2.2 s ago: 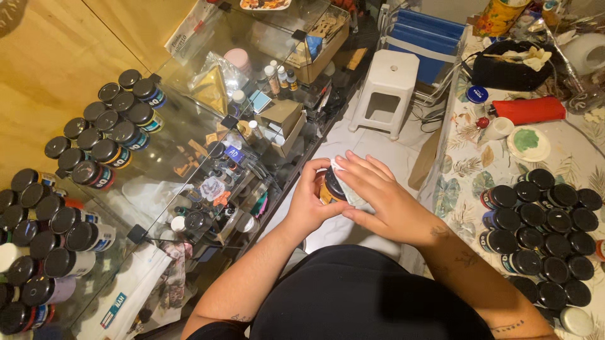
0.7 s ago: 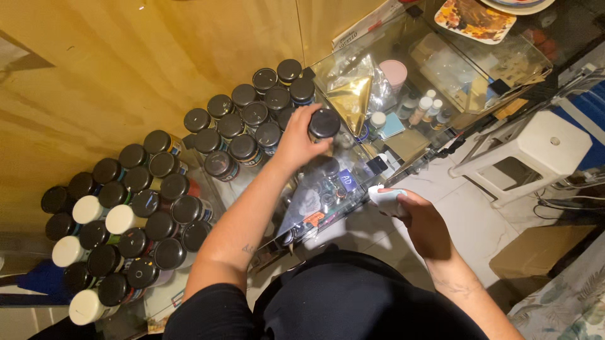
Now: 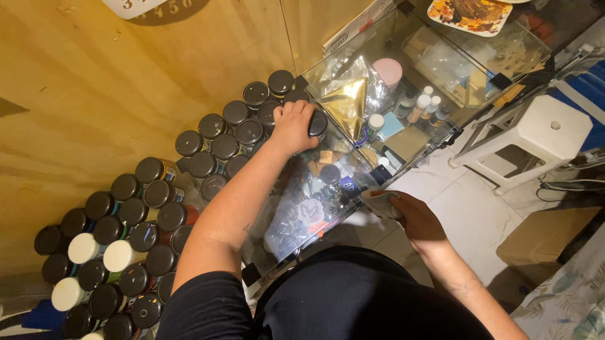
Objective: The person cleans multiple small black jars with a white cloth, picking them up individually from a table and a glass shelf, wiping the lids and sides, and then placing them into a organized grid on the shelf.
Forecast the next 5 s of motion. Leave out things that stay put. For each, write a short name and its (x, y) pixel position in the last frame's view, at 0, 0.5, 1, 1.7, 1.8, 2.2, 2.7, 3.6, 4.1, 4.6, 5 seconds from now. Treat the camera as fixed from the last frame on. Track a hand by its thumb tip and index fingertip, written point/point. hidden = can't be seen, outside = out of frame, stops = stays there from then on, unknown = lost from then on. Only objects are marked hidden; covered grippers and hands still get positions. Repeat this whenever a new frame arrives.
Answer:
white cloth: (380, 203) (436, 224) outside outside outside outside outside outside outside outside outside
left hand: (314, 142)/(314, 109) (345, 150)/(343, 122) (506, 260)/(496, 257) outside outside outside outside outside outside outside outside
right hand: (390, 194)/(375, 188) (455, 222)/(439, 213) outside outside outside outside outside outside outside outside outside

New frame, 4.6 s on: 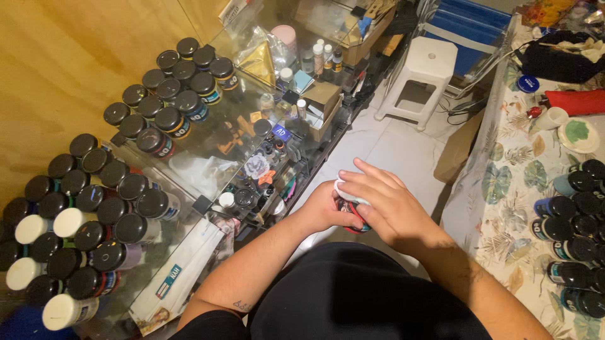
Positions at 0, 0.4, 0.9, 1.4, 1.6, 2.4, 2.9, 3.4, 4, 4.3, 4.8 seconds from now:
white cloth: (348, 194) (316, 191) (298, 196) (232, 216) (234, 217) (247, 180) (253, 167) (255, 133) (269, 131) (270, 130) (255, 147)
black-lidded jar of red paint: (352, 210) (300, 197) (276, 205) (271, 230) (265, 231) (249, 194) (238, 163) (174, 158) (170, 158) (168, 157) (172, 153)
left hand: (360, 227)/(362, 198) (317, 222)/(306, 182) (273, 228)/(274, 182) (270, 232)/(274, 202) (264, 234)/(266, 205) (263, 209)/(248, 181) (253, 177)/(215, 143) (191, 156)/(157, 163) (187, 154)/(152, 162) (186, 154)/(150, 160) (195, 162)/(158, 160)
right hand: (360, 205)/(342, 187) (309, 204)/(313, 175) (310, 191)/(289, 200) (229, 233)/(219, 221) (233, 232)/(236, 233) (240, 197)/(241, 168) (257, 174)/(247, 155) (257, 134)/(246, 140) (270, 133)/(257, 137) (269, 133)/(257, 138) (254, 145)/(242, 147)

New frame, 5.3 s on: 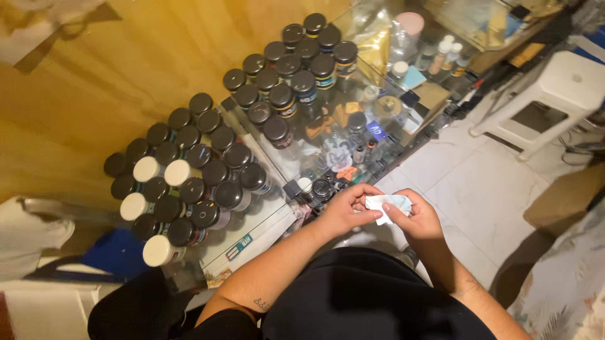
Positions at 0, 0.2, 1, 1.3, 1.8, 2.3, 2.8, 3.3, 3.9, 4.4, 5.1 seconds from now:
white cloth: (388, 206) (424, 223) outside outside outside outside outside outside (456, 204) (370, 193) (348, 157)
black-lidded jar of blue paint: outside outside outside outside outside outside outside outside (430, 226) (339, 191) (302, 146)
left hand: (381, 219)/(380, 195) (414, 220)/(415, 213) outside outside outside outside outside outside (433, 219)/(435, 208) (348, 216)/(329, 171) (311, 164)/(294, 124)
right hand: (386, 205)/(389, 202) (430, 223)/(428, 223) outside outside outside outside outside outside (454, 268)/(462, 203) (359, 214)/(358, 173) (346, 152)/(345, 150)

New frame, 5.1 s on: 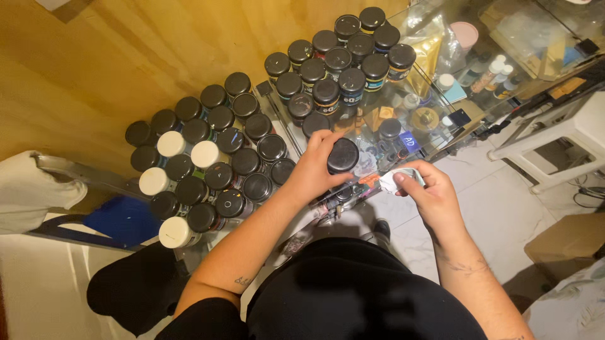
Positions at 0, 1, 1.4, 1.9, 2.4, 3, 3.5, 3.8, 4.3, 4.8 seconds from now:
white cloth: (397, 180) (419, 136) (415, 136) (406, 149) (370, 147) (443, 258) outside outside outside outside
black-lidded jar of blue paint: (342, 156) (340, 114) stops
left hand: (352, 178)/(342, 133) (348, 130)/(338, 98) (334, 143)/(311, 108) (324, 143)/(309, 121) (337, 165)/(335, 147) (428, 247)/(431, 245) outside outside outside outside
right hand: (396, 176)/(395, 172) (417, 136)/(411, 135) (414, 136)/(407, 137) (403, 150)/(396, 148) (376, 148)/(369, 138) (462, 262)/(452, 261) outside outside outside outside

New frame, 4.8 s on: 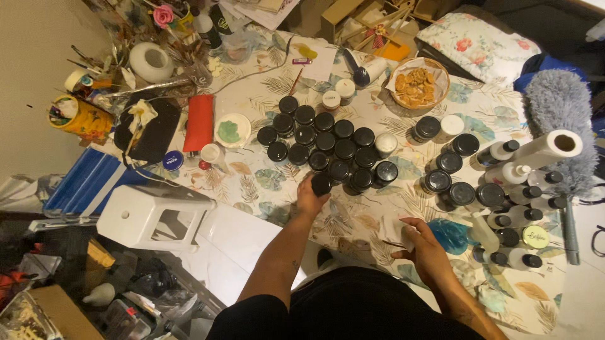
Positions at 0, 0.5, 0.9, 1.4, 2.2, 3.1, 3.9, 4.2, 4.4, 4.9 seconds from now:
white cloth: (395, 232) (350, 202) (362, 283) outside outside outside outside outside outside outside
black-lidded jar of dark paint: (321, 184) (336, 219) (360, 283) outside outside outside outside outside outside outside
left hand: (330, 194)/(313, 173) (351, 231)/(330, 200) (383, 289)/(352, 257) outside outside outside outside outside outside outside
right hand: (407, 228)/(400, 223) (359, 215)/(352, 208) (382, 296)/(360, 294) outside outside outside outside outside outside outside

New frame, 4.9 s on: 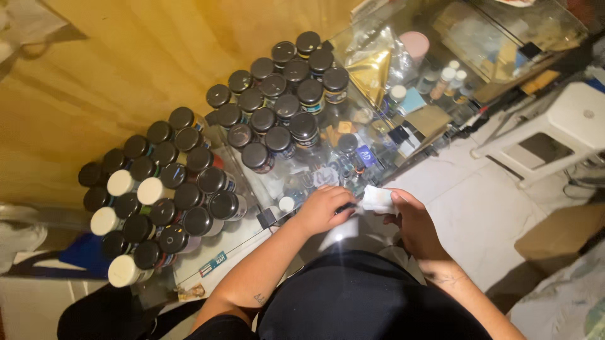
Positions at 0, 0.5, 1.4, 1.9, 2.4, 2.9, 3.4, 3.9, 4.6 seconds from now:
white cloth: (377, 199) (515, 304) outside outside outside outside outside (544, 270) (468, 160)
black-lidded jar of dark paint: outside outside outside outside outside outside outside (514, 247) (406, 160)
left hand: (355, 209)/(356, 203) (444, 269)/(462, 263) outside outside outside outside outside (528, 288)/(555, 232) (424, 185)/(408, 136)
right hand: (394, 193)/(382, 189) (516, 305)/(511, 295) outside outside outside outside outside (538, 300)/(519, 267) (500, 157)/(470, 148)

